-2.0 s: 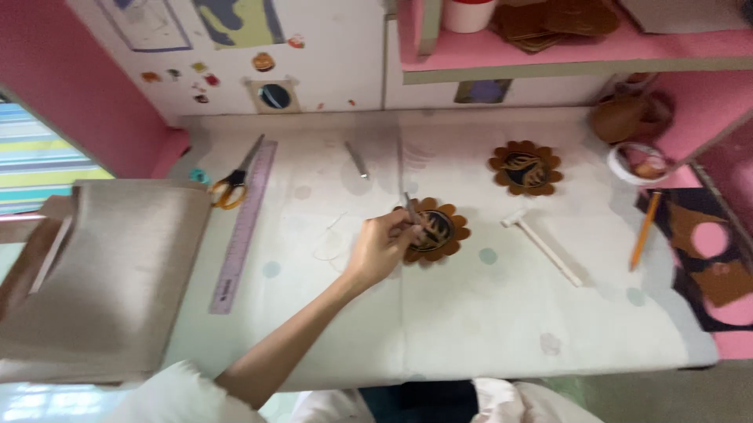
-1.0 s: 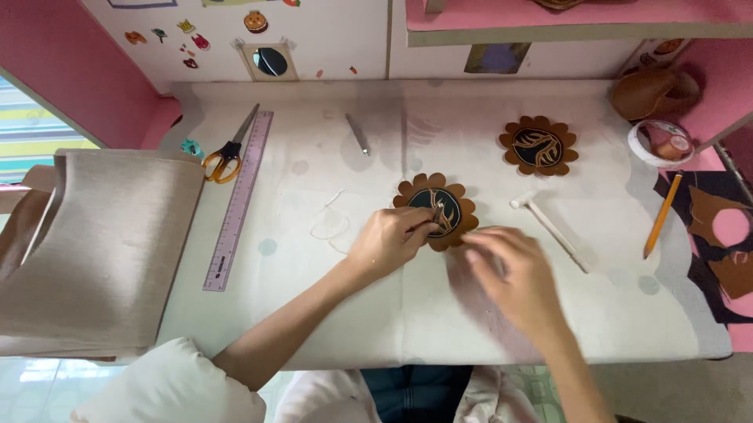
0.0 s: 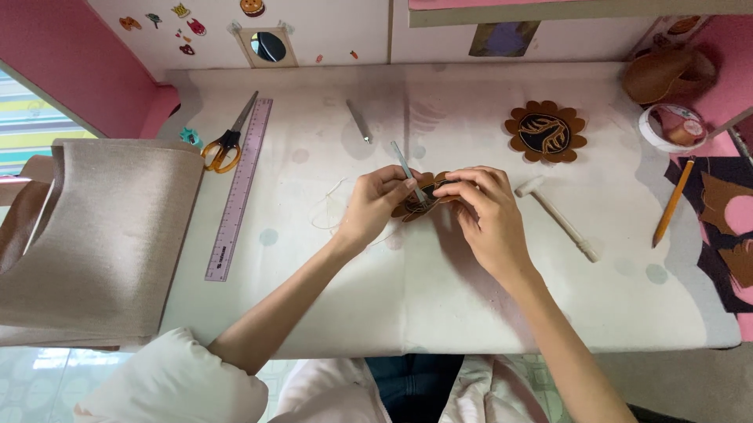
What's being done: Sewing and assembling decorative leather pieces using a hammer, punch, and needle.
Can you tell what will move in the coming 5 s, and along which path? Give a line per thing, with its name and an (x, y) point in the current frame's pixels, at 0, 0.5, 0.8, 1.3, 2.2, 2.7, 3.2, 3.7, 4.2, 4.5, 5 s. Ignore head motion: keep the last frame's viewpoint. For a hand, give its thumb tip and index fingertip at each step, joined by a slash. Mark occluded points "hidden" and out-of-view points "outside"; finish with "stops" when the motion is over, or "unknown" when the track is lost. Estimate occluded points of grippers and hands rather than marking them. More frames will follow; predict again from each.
brown leather flower with black antler emblem: (426, 195) (443, 208) (446, 213) (446, 213) (446, 213) (446, 213) (446, 213) (446, 213) (457, 203) (453, 202) (450, 199)
metal stitching punch: (409, 173) (446, 208) (443, 217) (442, 214) (445, 207) (445, 211) (445, 213) (444, 213) (448, 214) (450, 219) (442, 211)
white mallet: (559, 219) (560, 219) (574, 226) (538, 205) (589, 202) (618, 178) (579, 184) (535, 207) (518, 209) (512, 200) (511, 185)
left hand: (416, 184)/(423, 179) (438, 221)/(435, 221) (441, 223)/(436, 222) (440, 225)/(435, 221) (440, 224)/(433, 224) (440, 223)/(435, 223) (441, 224)/(438, 219) (440, 228)/(432, 227) (446, 221)/(443, 221) (451, 227)/(447, 226) (444, 220)/(438, 218)
right hand: (456, 202)/(439, 196) (570, 236)/(582, 237) (588, 229)/(584, 259) (558, 250)/(555, 259) (560, 254)/(560, 247) (577, 236)/(584, 232) (584, 238)/(578, 249) (553, 245)/(563, 258) (454, 234)/(468, 229) (449, 234)/(461, 223) (455, 229)/(476, 221)

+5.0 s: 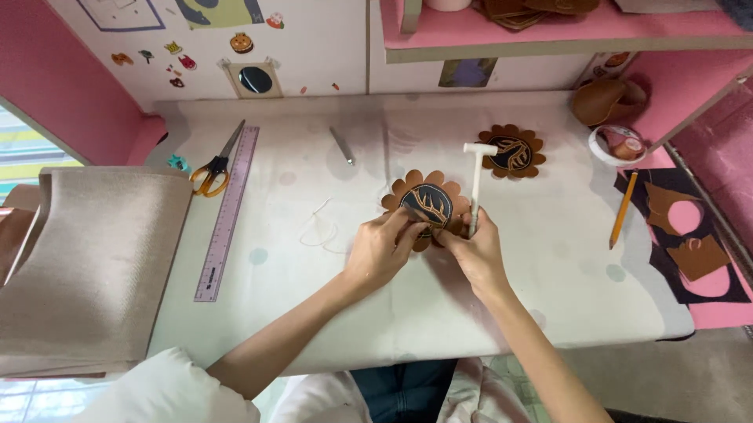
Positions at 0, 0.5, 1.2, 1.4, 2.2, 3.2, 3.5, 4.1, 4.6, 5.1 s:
brown leather flower with black antler emblem: (426, 207) (422, 217) (420, 226) (420, 226) (422, 224) (414, 223) stops
metal stitching punch: (419, 216) (403, 206) (414, 216) (414, 215) (423, 217) (431, 228) (430, 228) (431, 233) (430, 227) (433, 228)
white mallet: (475, 188) (463, 197) (469, 198) (468, 198) (472, 198) (477, 233) (493, 211) (589, 192) (524, 214) (492, 226)
left hand: (421, 224)/(415, 223) (412, 215)/(406, 217) (420, 228)/(417, 228) (422, 229)/(419, 230) (427, 233)/(420, 235) (429, 234)/(418, 240) stops
right hand: (432, 233)/(449, 225) (421, 239)/(435, 229) (445, 239)/(466, 237) (446, 238)/(466, 237) (473, 224)/(474, 246) (523, 254)/(532, 252) (544, 253)/(545, 252) (580, 249)/(579, 256) (559, 269)/(561, 268) (540, 264)/(545, 263)

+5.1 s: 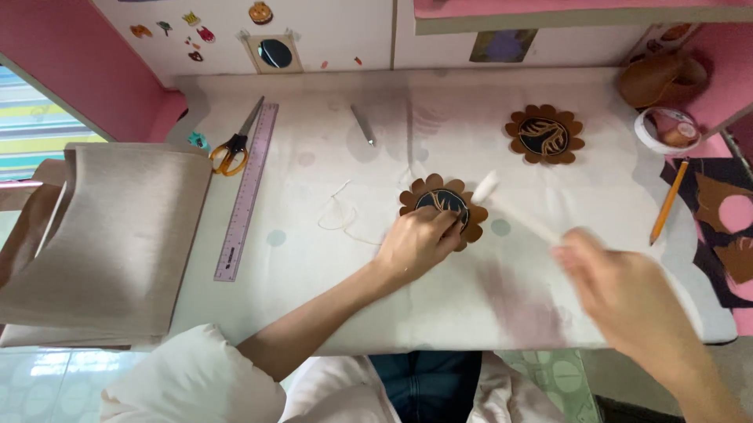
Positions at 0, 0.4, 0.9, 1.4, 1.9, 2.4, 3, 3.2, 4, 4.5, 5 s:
brown leather flower with black antler emblem: (444, 211) (444, 211) (444, 211) (444, 211) (444, 211) (444, 211) (444, 211) (444, 211) (444, 211) (435, 203) (463, 215)
metal stitching punch: (460, 217) (457, 214) (459, 223) (461, 224) (460, 222) (457, 219) (459, 219) (460, 228) (453, 219) (407, 179) (448, 206)
white mallet: (526, 219) (722, 255) (704, 207) (621, 198) (564, 208) (534, 214) (688, 218) (611, 210) (630, 194) (677, 210) (543, 206)
left hand: (453, 229)/(443, 233) (452, 229)/(443, 232) (452, 230)/(446, 229) (453, 230)/(444, 232) (457, 229)/(447, 231) (455, 230)/(445, 233) (452, 231)/(444, 233) (452, 233)/(447, 231) (448, 228)/(439, 233) (416, 184)/(422, 201) (457, 223)/(450, 221)
right hand: (578, 263)/(584, 262) (619, 272)/(612, 263) (636, 275)/(631, 270) (625, 261)/(620, 266) (607, 264)/(605, 264) (587, 262)/(585, 257) (600, 268)/(589, 258) (609, 268)/(608, 274) (625, 257)/(617, 259) (679, 257)/(667, 301) (502, 259)/(516, 256)

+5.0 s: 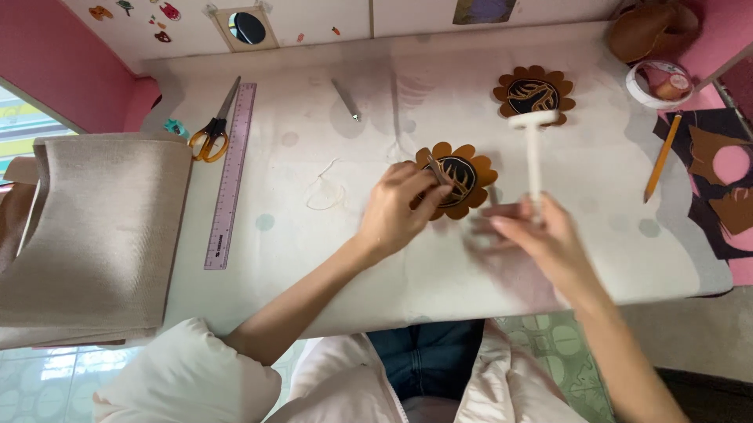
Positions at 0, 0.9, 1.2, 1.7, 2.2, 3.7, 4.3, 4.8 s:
brown leather flower with black antler emblem: (452, 180) (454, 175) (434, 202) (427, 213) stops
metal stitching punch: (437, 172) (439, 190) (416, 186) (437, 190) (440, 196) (450, 202) stops
white mallet: (534, 165) (512, 151) (489, 161) (487, 158) (486, 158) (567, 159) (694, 103) (596, 164)
left hand: (447, 189)/(439, 187) (445, 198)/(442, 193) (435, 191)/(433, 191) (445, 200)/(442, 199) (445, 206)/(442, 205) (449, 211)/(446, 209) stops
right hand: (494, 223)/(509, 219) (457, 206)/(479, 196) (451, 221)/(470, 204) (454, 219)/(483, 208) (454, 220)/(484, 209) (607, 232)/(600, 251) (666, 221)/(650, 228) (611, 236)/(606, 249)

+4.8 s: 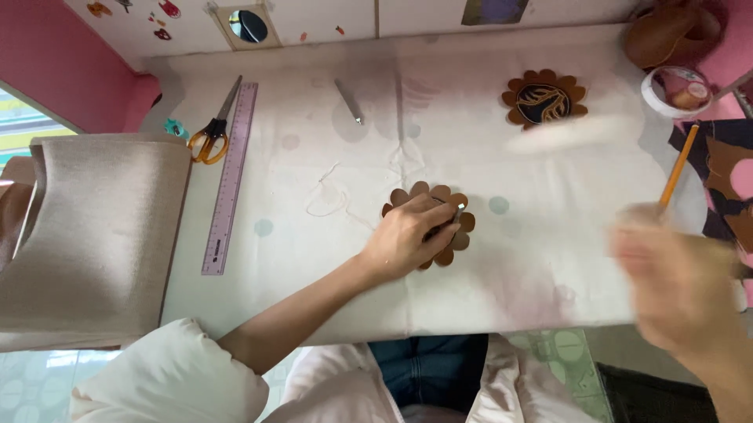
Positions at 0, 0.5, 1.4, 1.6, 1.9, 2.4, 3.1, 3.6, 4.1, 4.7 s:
white mallet: (612, 176) (558, 199) (672, 179) (706, 170) outside (627, 202) (524, 227) (556, 214) (562, 222) (553, 205)
right hand: (626, 253)/(620, 266) (608, 271)/(609, 285) (594, 267)/(609, 290) (638, 271)/(628, 272) (633, 285)/(623, 285) (636, 274)/(633, 279) (589, 269)/(590, 266) (585, 278)/(595, 287) (585, 262)/(562, 273) (616, 266)/(605, 258)

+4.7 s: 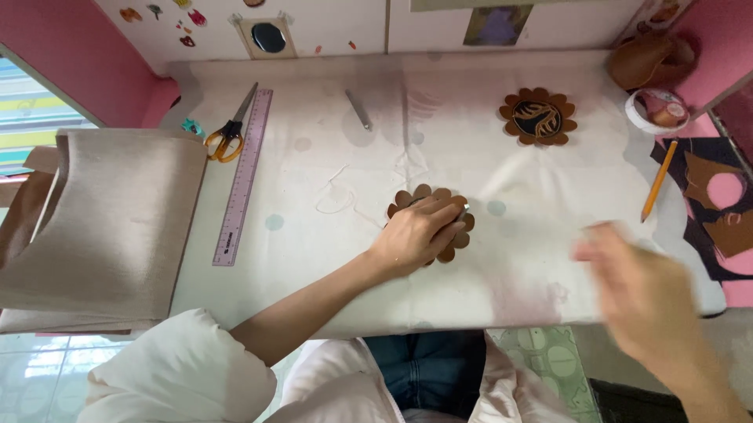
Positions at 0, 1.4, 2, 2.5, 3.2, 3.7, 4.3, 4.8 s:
brown leather flower with black antler emblem: (431, 223) (431, 223) (431, 223) (431, 223) (427, 192) (433, 196) (426, 203) (428, 204)
metal stitching punch: (462, 214) (464, 219) (462, 211) (463, 208) (409, 159) (443, 193) (437, 192) (403, 139)
white mallet: (547, 206) (532, 223) (543, 203) (522, 222) (607, 183) (507, 164) (484, 152) (488, 155)
left hand: (457, 222)/(463, 215) (457, 223)/(459, 218) (458, 223)/(461, 214) (458, 222)/(461, 212) (419, 165)/(428, 182) (450, 198)/(443, 198) (443, 202)/(437, 197) (403, 160)/(398, 168)
right hand: (603, 259)/(593, 254) (559, 257)/(564, 264) (583, 264)/(589, 248) (571, 275)/(571, 265) (615, 230)/(599, 267) (466, 218)/(493, 214) (450, 213)/(474, 198) (465, 207)/(480, 199)

